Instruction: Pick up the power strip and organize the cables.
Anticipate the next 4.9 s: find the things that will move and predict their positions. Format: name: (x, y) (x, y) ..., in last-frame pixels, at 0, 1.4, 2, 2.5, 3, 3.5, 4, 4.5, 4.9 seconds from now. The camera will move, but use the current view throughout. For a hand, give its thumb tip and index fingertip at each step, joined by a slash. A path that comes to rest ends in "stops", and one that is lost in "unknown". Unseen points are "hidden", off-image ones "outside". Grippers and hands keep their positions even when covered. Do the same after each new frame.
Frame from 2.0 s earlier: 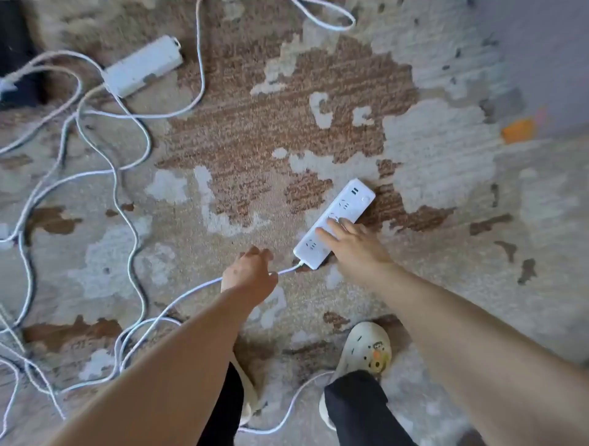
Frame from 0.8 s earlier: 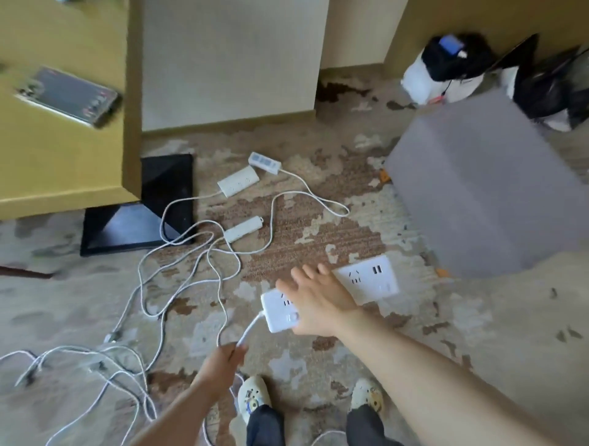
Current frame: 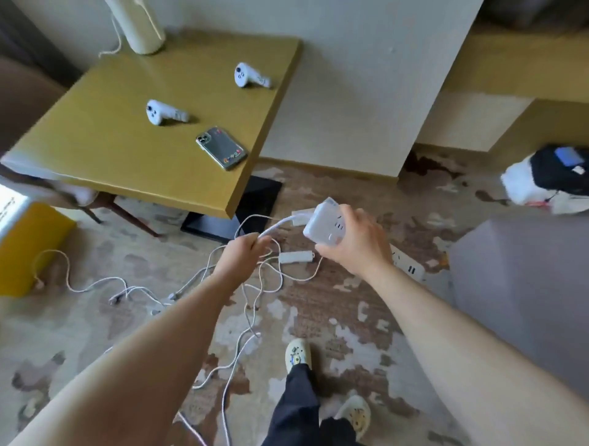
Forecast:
long white power strip: (359, 241) outside outside outside (409, 113) (489, 114) (509, 100) (480, 120) (447, 154)
white power strip cord: (260, 237) outside outside (339, 56) (350, 163) (414, 161) (448, 131) (405, 154) (397, 190)
left hand: (266, 237)/(268, 255) outside outside (350, 41)/(361, 55) (359, 155)/(365, 162) (434, 157)/(436, 159) (467, 130)/(471, 130) (413, 150)/(413, 154) (399, 186)/(399, 189)
right hand: (317, 246)/(337, 222) outside outside outside (400, 129)/(386, 110) (478, 132)/(467, 106) (496, 119)/(490, 88) (461, 141)/(448, 124) (440, 171)/(424, 166)

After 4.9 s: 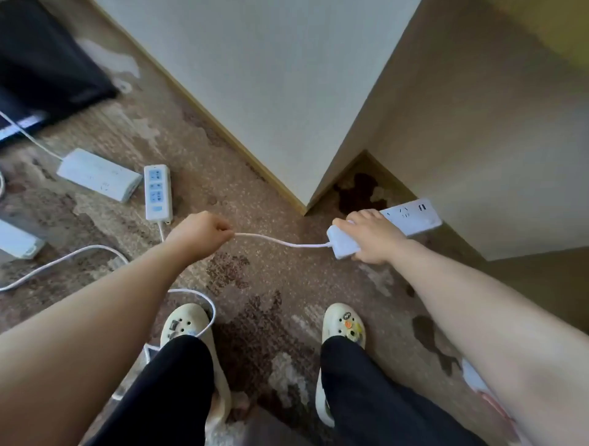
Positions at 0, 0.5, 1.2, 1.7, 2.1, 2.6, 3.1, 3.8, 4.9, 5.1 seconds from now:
long white power strip: (385, 227) (342, 221) (344, 192) (341, 188) (348, 185) stops
white power strip cord: (237, 234) (266, 227) (271, 216) (260, 218) (270, 219) (277, 212) (259, 192) (260, 158) (297, 117) (308, 170)
left hand: (232, 230)/(231, 237) (262, 224)/(261, 231) (267, 214)/(271, 219) (256, 216)/(258, 222) (265, 220)/(271, 226) (264, 221)/(267, 225) (246, 193)/(249, 206) (218, 185)/(228, 196) (217, 193)/(229, 199) (278, 210)/(290, 217)
right hand: (354, 251)/(335, 221) (343, 243)/(319, 224) (327, 219)/(340, 200) (331, 213)/(332, 200) (324, 228)/(320, 221) (293, 206)/(293, 215) (271, 192)/(273, 205) (298, 168)/(293, 183) (326, 159)/(313, 169) (312, 165)/(296, 178)

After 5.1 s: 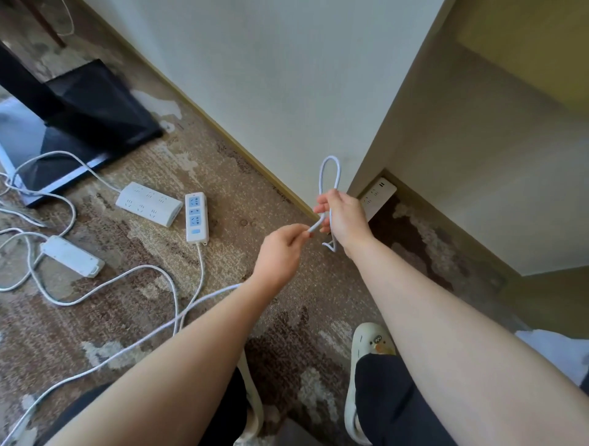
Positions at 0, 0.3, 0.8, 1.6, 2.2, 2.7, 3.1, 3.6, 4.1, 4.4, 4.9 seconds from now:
white power strip cord: (329, 195) (334, 191) (340, 190) (339, 185) (343, 186) (357, 179) (307, 198) (313, 206) (306, 212) (333, 199) (336, 185)
left hand: (303, 231)/(314, 237) (316, 234)/(329, 232) (282, 252)/(289, 261) (238, 259)/(239, 270) (238, 271)/(247, 278) (177, 283)/(183, 293) (305, 238)/(303, 245) (287, 226)/(284, 236) (262, 217)/(259, 228) (220, 230)/(223, 240) (225, 197)/(240, 201)
right hand: (333, 190)/(319, 202) (337, 189)/(326, 194) (338, 189)/(325, 195) (336, 182)/(332, 195) (341, 180)/(341, 196) (355, 172)/(357, 190) (302, 190)/(301, 206) (310, 198)/(310, 213) (298, 204)/(308, 227) (326, 190)/(334, 212) (337, 174)/(336, 197)

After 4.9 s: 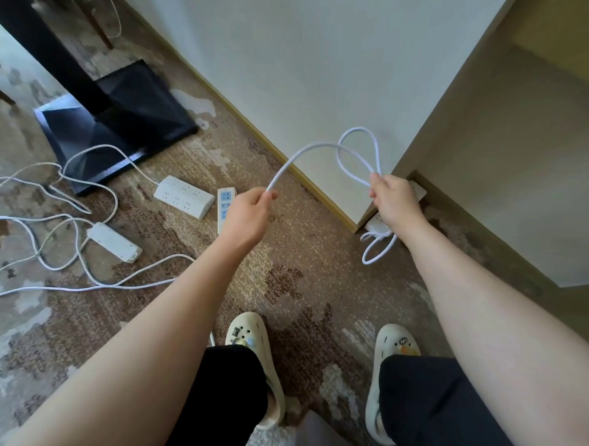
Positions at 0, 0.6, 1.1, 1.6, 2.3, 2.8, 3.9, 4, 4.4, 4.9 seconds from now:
white power strip cord: (374, 183) (374, 185) (358, 193) (375, 187) (384, 186) (385, 187) (350, 212) (351, 210) (350, 213) (392, 191)
left hand: (267, 190)/(279, 195) (298, 201)/(307, 200) (346, 217)/(351, 229) (309, 240)/(313, 249) (266, 264)/(269, 271) (295, 270)/(298, 276) (343, 218)/(329, 228) (335, 217)/(328, 226) (306, 198)/(302, 208) (252, 222)/(256, 234)
right hand: (374, 172)/(372, 195) (374, 178)/(367, 194) (338, 189)/(350, 196) (367, 182)/(363, 204) (377, 179)/(383, 190) (377, 180)/(383, 193) (339, 204)/(343, 217) (341, 201)/(344, 213) (333, 205)/(345, 225) (382, 180)/(388, 205)

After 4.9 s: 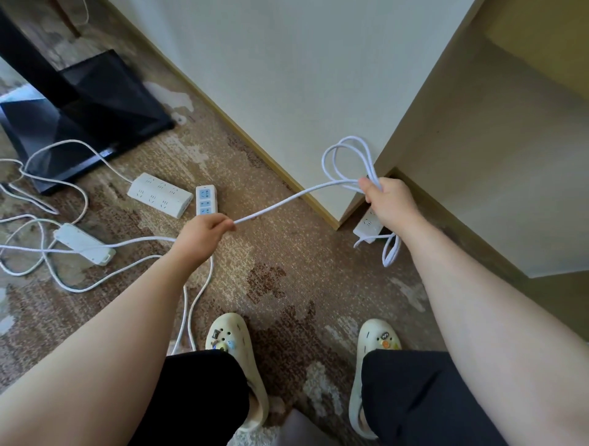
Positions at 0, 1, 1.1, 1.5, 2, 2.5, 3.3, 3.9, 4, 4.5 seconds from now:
white power strip cord: (371, 188) (346, 194) (339, 195) (343, 199) (339, 204) (343, 197) (343, 194) (360, 188) (349, 192) (327, 212)
left hand: (230, 221)/(235, 232) (300, 220)/(308, 228) (315, 217)/(323, 225) (316, 222)/(321, 230) (318, 237)/(318, 250) (326, 263)/(325, 274) (305, 277)/(300, 283) (280, 259)/(279, 267) (318, 263)/(316, 270) (314, 213)/(304, 225)
right hand: (361, 176)/(368, 201) (340, 180)/(341, 206) (333, 181)/(337, 208) (337, 182)/(332, 202) (332, 188)/(326, 209) (334, 182)/(328, 193) (334, 182)/(342, 200) (352, 176)/(355, 192) (339, 179)/(340, 194) (317, 199)/(316, 214)

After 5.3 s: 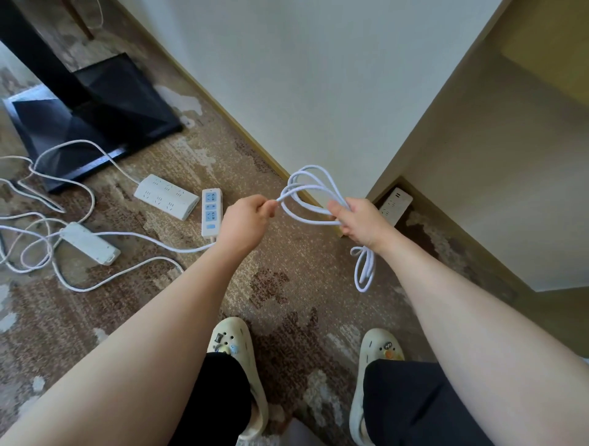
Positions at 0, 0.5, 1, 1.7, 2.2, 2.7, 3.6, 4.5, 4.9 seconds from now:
white power strip cord: (342, 214) (368, 202) (369, 201) (346, 206) (342, 205) (344, 204) (371, 192) (378, 195) (358, 203)
left hand: (272, 199)/(274, 215) (261, 219)/(262, 236) (254, 220)/(257, 230) (312, 223)/(321, 233) (337, 229)/(340, 247) (338, 224)/(338, 244) (271, 241)/(265, 257) (267, 265)/(263, 275) (357, 258)/(350, 272)
right hand: (327, 201)/(331, 220) (364, 180)/(364, 204) (369, 181)/(359, 197) (342, 191)/(334, 201) (339, 191)/(331, 198) (336, 191)/(330, 196) (364, 177)/(364, 188) (372, 179)/(372, 193) (348, 188)/(347, 198)

